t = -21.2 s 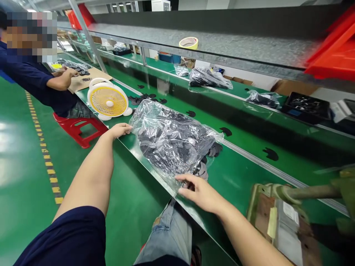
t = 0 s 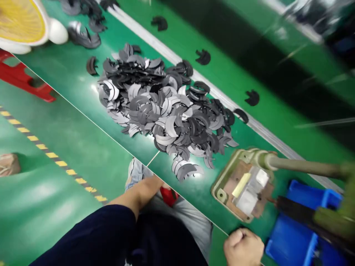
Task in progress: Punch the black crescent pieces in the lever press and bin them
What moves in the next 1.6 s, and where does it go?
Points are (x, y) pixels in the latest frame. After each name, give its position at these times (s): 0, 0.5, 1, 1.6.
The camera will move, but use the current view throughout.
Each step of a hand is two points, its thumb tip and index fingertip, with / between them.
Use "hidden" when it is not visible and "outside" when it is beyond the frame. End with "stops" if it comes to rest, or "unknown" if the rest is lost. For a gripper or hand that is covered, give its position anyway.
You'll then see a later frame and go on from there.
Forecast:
right hand: (238, 233)/(235, 239) (242, 239)/(238, 235) outside outside/(329, 265)

